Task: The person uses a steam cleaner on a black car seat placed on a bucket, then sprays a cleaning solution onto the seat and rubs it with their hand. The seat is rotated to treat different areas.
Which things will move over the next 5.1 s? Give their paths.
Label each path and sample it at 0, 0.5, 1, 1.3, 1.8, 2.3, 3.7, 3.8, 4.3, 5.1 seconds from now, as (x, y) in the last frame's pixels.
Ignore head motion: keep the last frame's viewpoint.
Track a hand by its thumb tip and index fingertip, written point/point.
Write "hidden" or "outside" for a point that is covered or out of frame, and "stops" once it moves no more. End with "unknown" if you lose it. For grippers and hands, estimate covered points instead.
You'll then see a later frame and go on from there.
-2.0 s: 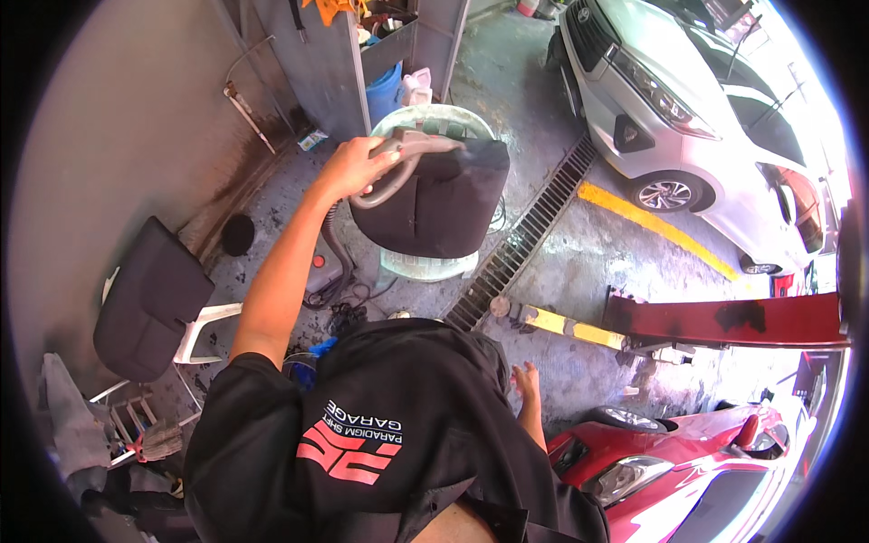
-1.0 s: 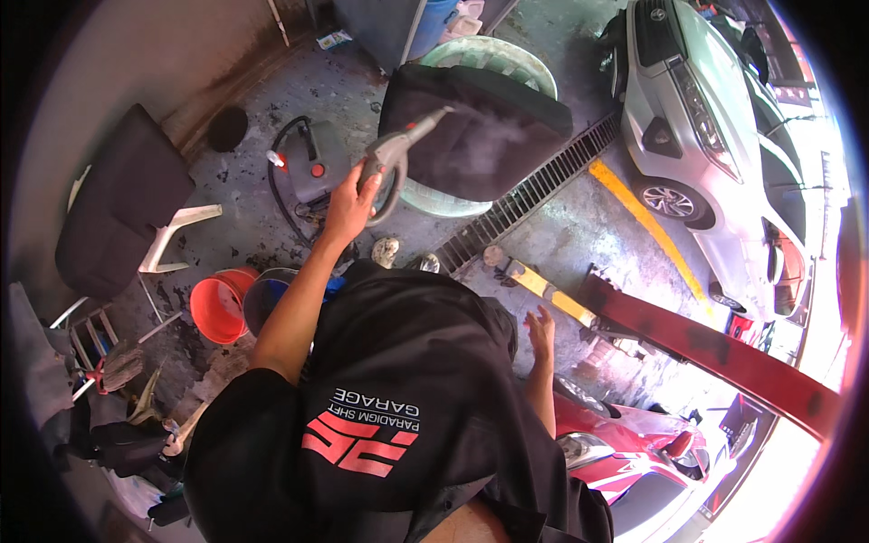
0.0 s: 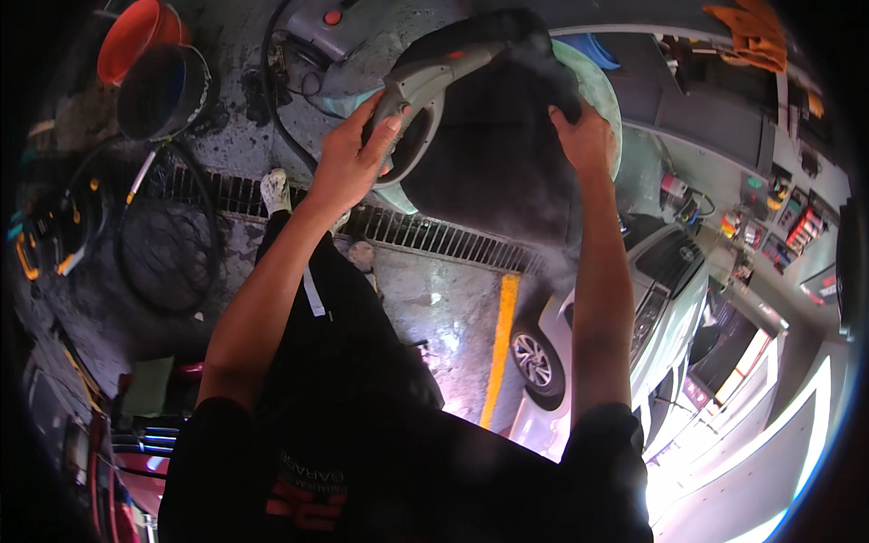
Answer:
grey steam cleaner gun with hose: (421, 86) (443, 157) (449, 213) (457, 231) (383, 149) (388, 147) (347, 146) (354, 158) (351, 189) (351, 159)
left hand: (399, 115)/(391, 95) (419, 191)/(409, 160) (416, 243)/(425, 220) (423, 258)/(433, 234) (355, 187)/(349, 160) (362, 179)/(359, 143) (336, 166)/(339, 155) (340, 181)/(344, 170) (336, 212)/(335, 195) (341, 181)/(345, 168)
right hand: (550, 108)/(579, 96) (561, 99)/(583, 79) (560, 99)/(576, 90) (560, 96)/(576, 87) (475, 173)/(502, 131) (455, 192)/(472, 153) (373, 226)/(386, 193) (376, 242)/(385, 212) (379, 253)/(388, 228) (382, 260)/(388, 237)

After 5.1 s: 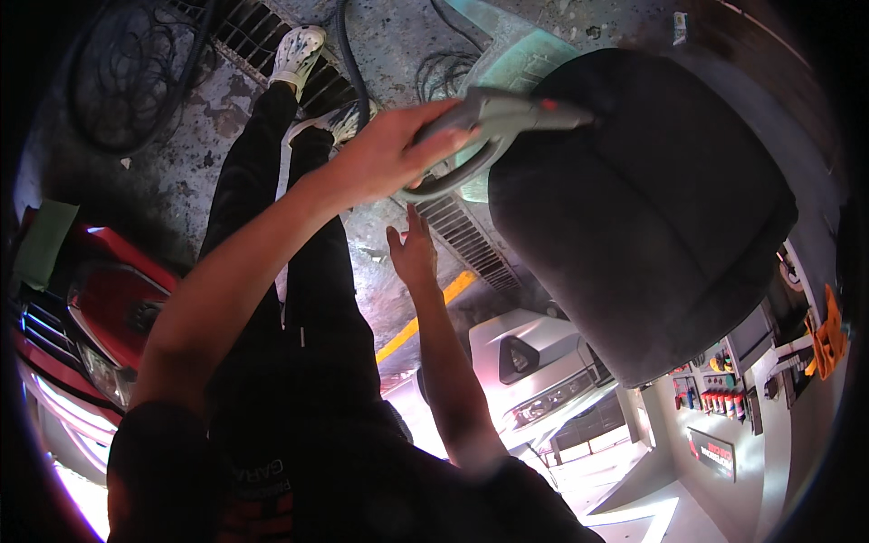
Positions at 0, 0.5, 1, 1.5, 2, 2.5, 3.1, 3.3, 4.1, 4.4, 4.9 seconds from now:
grey steam cleaner gun with hose: (500, 114) (492, 133) (507, 79) (489, 153) (482, 151) (459, 128) (518, 106) (661, 184) hidden hidden (821, 283)
left hand: (467, 138)/(467, 111) (457, 160)/(450, 124) (473, 108)/(456, 74) (463, 192)/(452, 140) (445, 187)/(421, 127) (409, 156)/(381, 133) (442, 181)/(414, 153) (558, 298)/(531, 207) unknown
right hand: (389, 230)/(412, 205) (384, 235)/(401, 211) (375, 237)/(393, 216) (367, 238)/(382, 226) (370, 238)/(389, 218) (366, 242)/(384, 224) (381, 253)/(399, 236) (402, 262)/(419, 249) (397, 301)/(405, 295) (348, 314)/(352, 307) (282, 309)/(287, 302)

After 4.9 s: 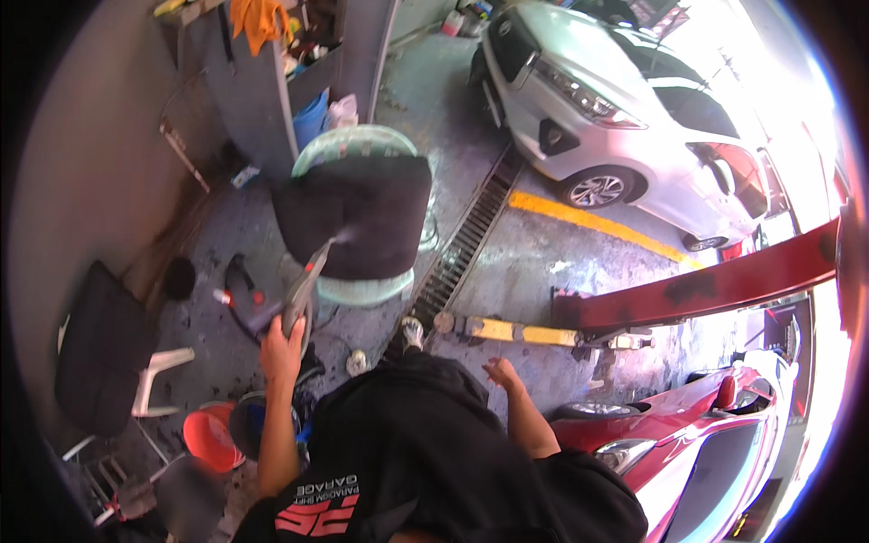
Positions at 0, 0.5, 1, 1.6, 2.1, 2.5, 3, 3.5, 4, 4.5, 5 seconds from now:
grey steam cleaner gun with hose: (299, 295) (309, 286) (305, 268) (384, 229) (401, 264) (433, 264) (462, 272) (493, 263) (500, 256) (500, 227) (492, 212)
left hand: (301, 320)/(286, 319) (314, 319)/(296, 318) (317, 296)/(296, 302) (398, 258)/(371, 264) (411, 287)/(408, 288) (443, 299)/(448, 290) (369, 382)/(366, 384) (368, 429)/(365, 433) (348, 419)/(349, 422) (340, 445)/(338, 446) (354, 435)/(347, 437)
right hand: (482, 365)/(488, 361) (481, 371)/(488, 366) (483, 360)/(486, 359) (511, 321)/(511, 319) (462, 287)/(449, 274) (456, 300)/(457, 277) (481, 306)/(486, 275) (508, 306)/(514, 279) (510, 289)/(507, 286) (503, 249)/(493, 249) (496, 231)/(485, 232)

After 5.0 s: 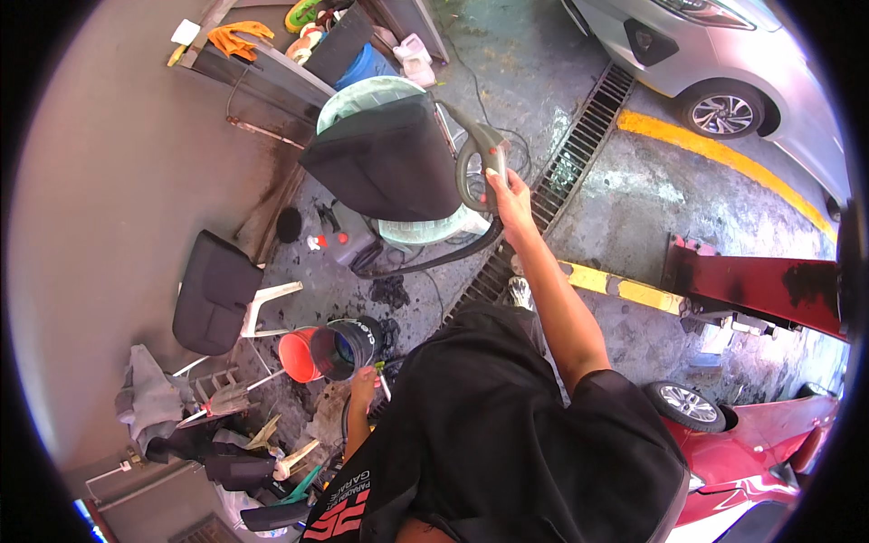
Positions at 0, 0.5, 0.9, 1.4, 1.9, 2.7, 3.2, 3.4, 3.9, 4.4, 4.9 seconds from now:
grey steam cleaner gun with hose: (487, 145) (481, 142) (491, 155) (466, 157) (444, 150) (366, 142) (386, 141) (331, 167) (361, 174) (423, 165) (432, 180)
left hand: (373, 368)/(373, 368) (388, 373)/(388, 374) (391, 373)/(390, 374) (396, 369)/(398, 370) (393, 359)/(394, 359) (347, 261)/(349, 263) (357, 256)/(358, 259) (357, 250)/(358, 253) (354, 248)/(355, 248) (351, 235)/(353, 236) (354, 238)/(351, 247)
right hand: (489, 169)/(485, 170) (486, 173)/(485, 171) (499, 183)/(493, 184) (477, 190)/(488, 171) (465, 189)/(476, 158) (360, 185)/(379, 153) (369, 191)/(397, 160) (327, 213)/(343, 175) (347, 228)/(371, 191) (399, 211)/(436, 199) (409, 224)/(439, 212)

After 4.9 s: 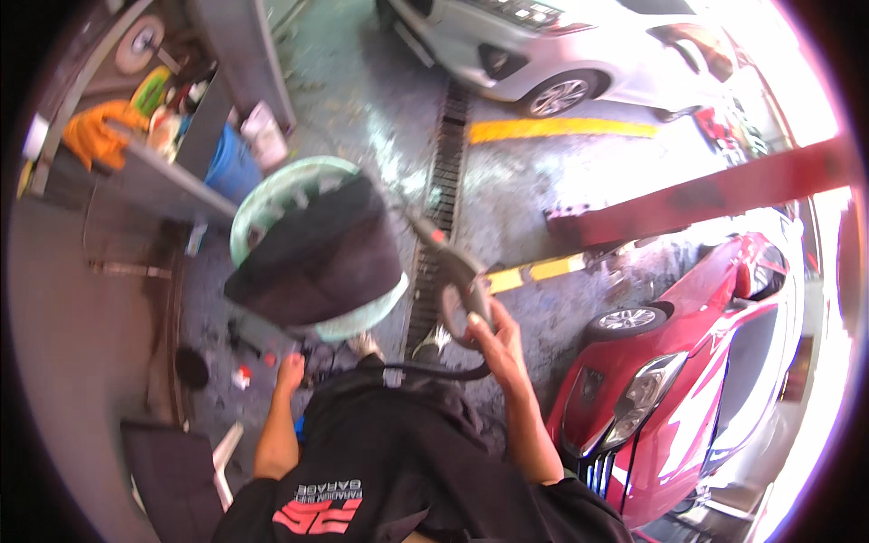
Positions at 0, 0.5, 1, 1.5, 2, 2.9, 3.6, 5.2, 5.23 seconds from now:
grey steam cleaner gun with hose: (460, 269) (473, 273) (481, 242) (464, 238) (454, 255) (465, 273) (439, 314) (438, 326) (434, 326)
left hand: (301, 355)/(302, 366) (305, 340)/(303, 341) (316, 393)/(312, 392) (340, 438)/(334, 435) (349, 448)/(344, 447) (326, 421)/(320, 418) (285, 440)/(281, 437) (317, 430)/(312, 428) (316, 430)/(311, 428)
right hand: (470, 319)/(476, 295) (491, 303)/(482, 298) (498, 268)/(485, 271) (479, 257)/(468, 261) (466, 269)/(458, 276) (478, 293)/(466, 297) (440, 332)/(434, 335) (449, 360)/(464, 336) (447, 360)/(461, 336)

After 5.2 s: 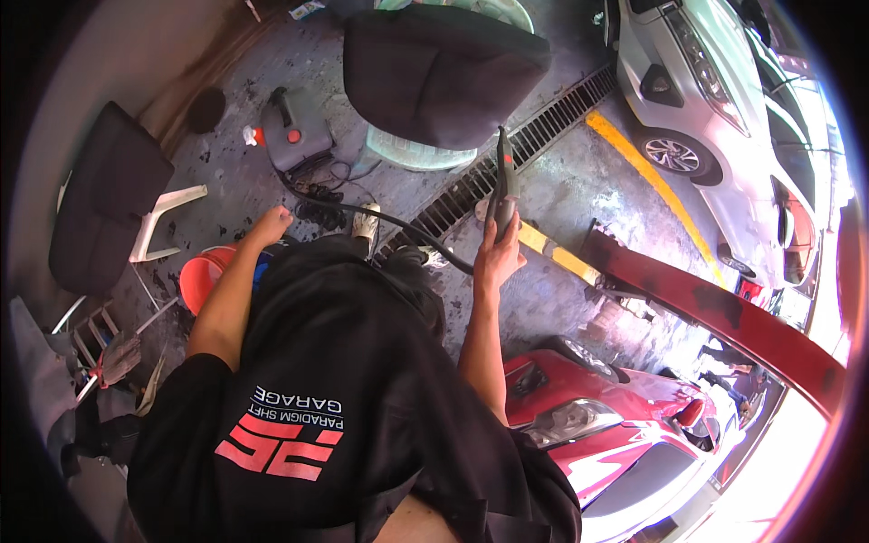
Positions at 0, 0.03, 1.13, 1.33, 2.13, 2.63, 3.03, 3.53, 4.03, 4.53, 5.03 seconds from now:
grey steam cleaner gun with hose: (506, 185) (502, 182) (479, 137) (465, 142) (448, 128) (405, 111) (387, 125) (395, 109) (370, 140) (346, 129) (384, 165)
left hand: (291, 218)/(286, 215) (291, 217)/(285, 214) (298, 210)/(292, 207) (299, 211)/(293, 211) (293, 201)/(292, 201) (288, 206)/(289, 206) (292, 211)/(292, 212) (297, 222)/(293, 221) (301, 226)/(295, 224) stops
right hand: (492, 222)/(519, 212) (489, 221)/(516, 211) (466, 194)/(499, 175) (453, 197)/(484, 175) (426, 183)/(467, 158) (406, 179)/(443, 147) (388, 186)/(417, 158) (393, 174)/(420, 144) (379, 181)/(396, 148) (366, 172)/(364, 135) (403, 198)/(397, 169)

